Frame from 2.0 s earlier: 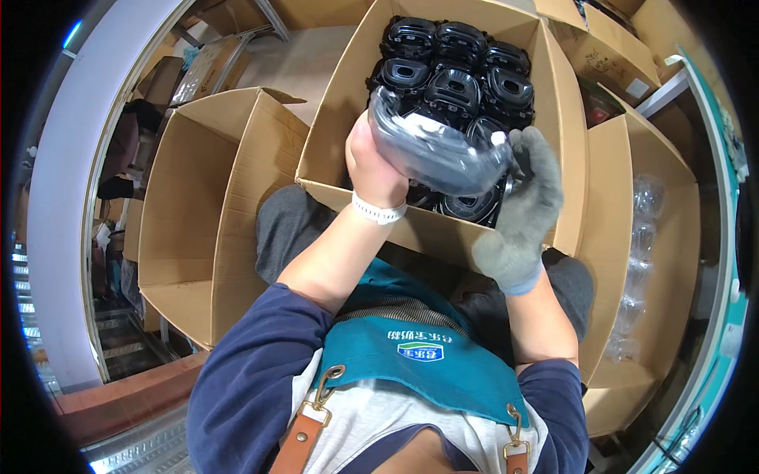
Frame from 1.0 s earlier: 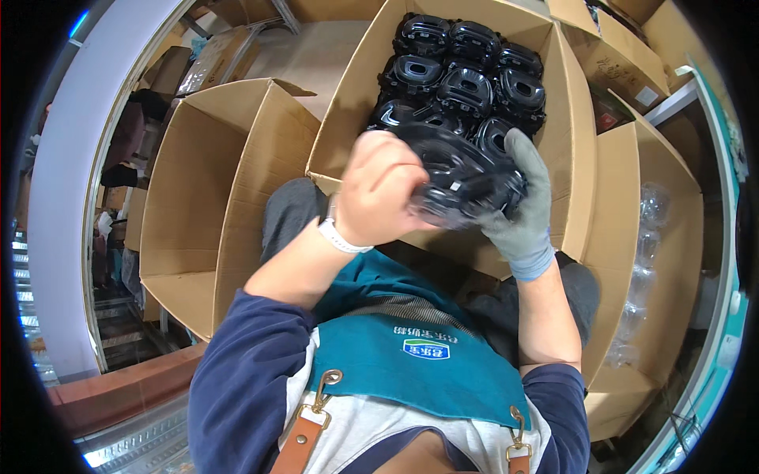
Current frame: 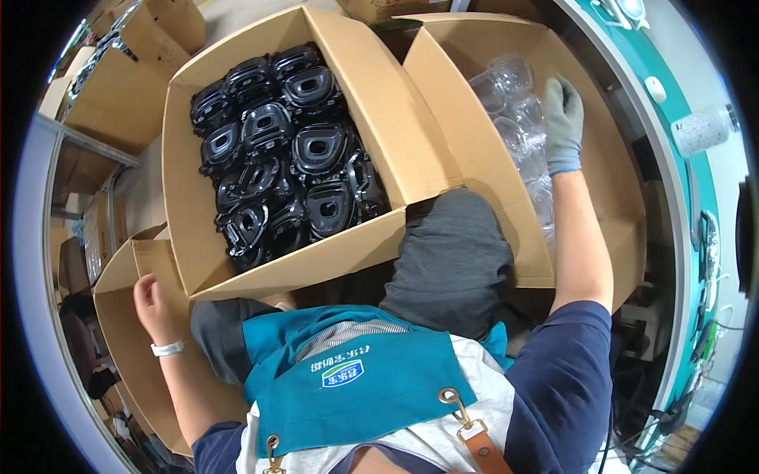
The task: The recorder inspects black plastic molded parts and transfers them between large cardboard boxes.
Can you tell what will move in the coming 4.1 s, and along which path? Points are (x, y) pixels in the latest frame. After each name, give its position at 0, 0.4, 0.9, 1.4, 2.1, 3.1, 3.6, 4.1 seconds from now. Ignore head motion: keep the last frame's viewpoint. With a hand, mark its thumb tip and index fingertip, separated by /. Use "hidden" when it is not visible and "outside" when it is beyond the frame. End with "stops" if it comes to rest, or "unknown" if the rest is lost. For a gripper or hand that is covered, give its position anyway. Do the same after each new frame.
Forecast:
stack of clear plastic visors: hidden (477, 123) (477, 123) (477, 123) (477, 123) (466, 120) (502, 67) (292, 177)
left hand: (154, 284)/(154, 277) (269, 249)/(264, 243) (268, 248)/(254, 248) (263, 249)/(252, 248) (262, 241)/(246, 248) (259, 246)/(248, 249) (266, 248)/(256, 242) (268, 238)/(247, 216)
right hand: (547, 84)/(550, 79) (555, 152)/(556, 165) (508, 153)/(508, 147) (536, 119)/(549, 124) (479, 130)/(477, 140) (463, 118)/(462, 116) (554, 60)/(527, 49) (284, 146)/(307, 159)

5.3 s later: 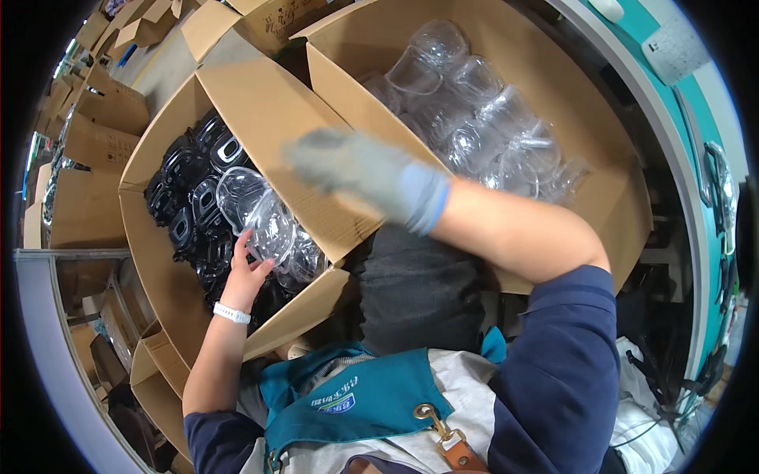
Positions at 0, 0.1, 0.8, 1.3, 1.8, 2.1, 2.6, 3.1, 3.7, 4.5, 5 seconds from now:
stack of clear plastic visors: (270, 228) (264, 195) stops
left hand: (269, 260)/(252, 233) (261, 270)/(247, 242) (290, 314)/(267, 308) (288, 314)/(266, 308) (289, 314)/(265, 308) (289, 313)/(264, 307) (292, 307)/(268, 299) (289, 312)/(265, 305) stops
right hand: (296, 183)/(289, 163) (385, 74)/(378, 79) (384, 95)/(404, 107) (393, 114)/(413, 120) (408, 123)/(412, 135) (410, 127)/(416, 138) (440, 121)/(443, 121) (391, 132)/(422, 116) (395, 142)/(413, 107) (389, 154)/(403, 111) (387, 146)/(404, 112)

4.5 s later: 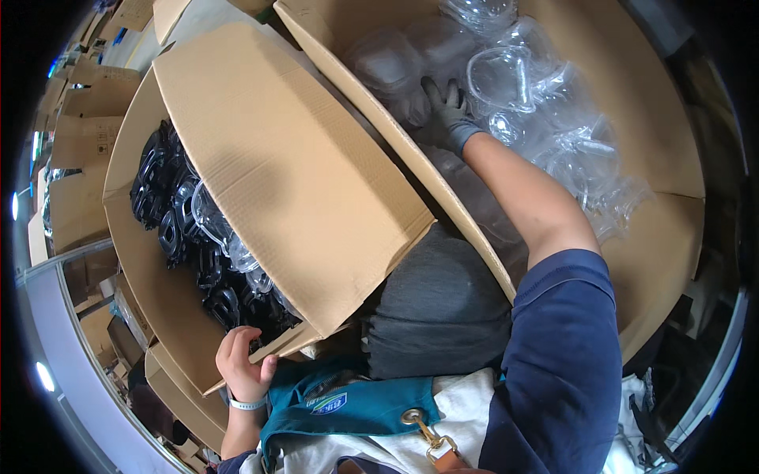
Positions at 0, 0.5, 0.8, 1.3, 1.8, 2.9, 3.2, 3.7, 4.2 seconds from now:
stack of clear plastic visors: (413, 107) (413, 107) (421, 100) (430, 111) (427, 109) (161, 420) (216, 304) (242, 266) (230, 270)
left hand: (279, 355)/(254, 336) (279, 353)/(256, 337) (282, 354)/(257, 336) (282, 355)/(257, 336) (280, 357)/(256, 337) (167, 388)/(194, 292) (165, 297)/(189, 267) (232, 290)/(213, 262) (211, 300)/(195, 277)
right hand: (409, 134)/(428, 80) (406, 124)/(429, 81) (410, 120)/(453, 76) (434, 94)/(464, 80) (431, 101)/(438, 77) (225, 381)/(137, 254) (263, 172)/(234, 75) (406, 139)/(418, 106) (465, 59)/(448, 53)

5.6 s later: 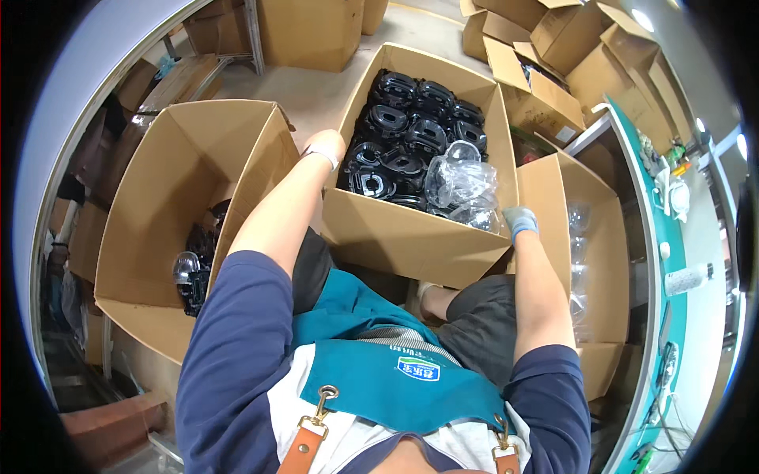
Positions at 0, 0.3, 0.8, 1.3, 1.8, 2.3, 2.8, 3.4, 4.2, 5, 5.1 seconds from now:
cardboard box of black plastic parts: (421, 156) (417, 154) (419, 149) (408, 145) (404, 127) (404, 128) (413, 151) (414, 173) (418, 194) (423, 180) (421, 181)
black plastic mask frame: hidden hidden hidden (382, 147) (382, 147) (382, 147) (382, 147) (382, 147) (382, 147) (382, 147) (398, 204)
left hand: (334, 144)/(330, 147) (333, 140)/(333, 141) (337, 140)/(336, 141) (326, 156)/(321, 159) (317, 135)/(311, 137) (310, 151)/(308, 153) (313, 204)/(308, 204) (301, 229)/(294, 230) (308, 188)/(297, 191) (377, 200)/(377, 171) (394, 215)/(398, 189)
right hand: (500, 211)/(508, 213) (504, 207)/(511, 210) (505, 203)/(514, 208) (502, 204)/(514, 215) (484, 188)/(482, 195) (476, 206)/(484, 224) (471, 248)/(482, 263) (497, 244)/(519, 235) (501, 212)/(509, 203) (511, 211)/(510, 212) (509, 212)/(508, 212)

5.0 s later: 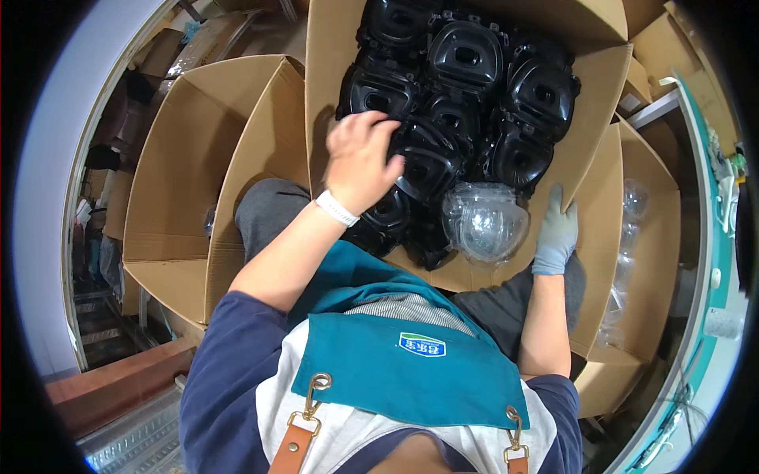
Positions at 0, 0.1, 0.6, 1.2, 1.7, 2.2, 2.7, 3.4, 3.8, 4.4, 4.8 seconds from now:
black plastic mask frame: (423, 164) (427, 160) (418, 159) (421, 161) (429, 170) (423, 166) (394, 148) (433, 198) (462, 208) (428, 200) (418, 203)
clear plastic visor: hidden hidden (480, 211) (480, 211) (481, 211) (470, 217) (438, 218) (441, 195) (477, 186) (449, 188) (436, 193)
left hand: (395, 158)/(395, 125) (417, 176)/(423, 146) (407, 182)/(409, 157) (395, 149)/(423, 141) (378, 137)/(418, 137) (372, 137)/(415, 132) (366, 137)/(383, 111) (425, 188)/(430, 161) (454, 241)/(466, 187) (420, 214)/(446, 156) (414, 201)/(433, 153)
right hand: (558, 188)/(558, 188) (555, 189)/(555, 187) (497, 212)/(540, 197) (469, 230)/(516, 191) (480, 239)/(509, 201) (448, 241)/(493, 210) (423, 240)/(432, 209) (506, 158)/(514, 135) (465, 222)/(504, 182) (414, 238)/(478, 163) (427, 213)/(460, 171)

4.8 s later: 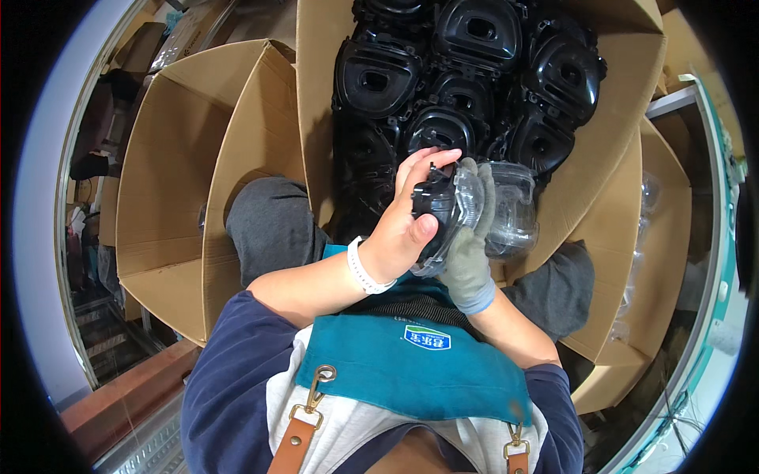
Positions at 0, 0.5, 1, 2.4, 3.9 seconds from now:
black plastic mask frame: (434, 213) (396, 182) (436, 195) (417, 169) (383, 185)
clear plastic visor: (460, 216) (475, 201) (446, 183) (402, 172) (374, 202)
left hand: (434, 226)/(452, 155) (406, 191)/(414, 131) (438, 178)/(443, 141) (355, 117)/(401, 123) (341, 121)/(370, 160)
right hand: (442, 220)/(480, 172) (483, 215)/(526, 156) (461, 184)/(471, 149) (432, 225)/(440, 215) (523, 158)/(559, 124)

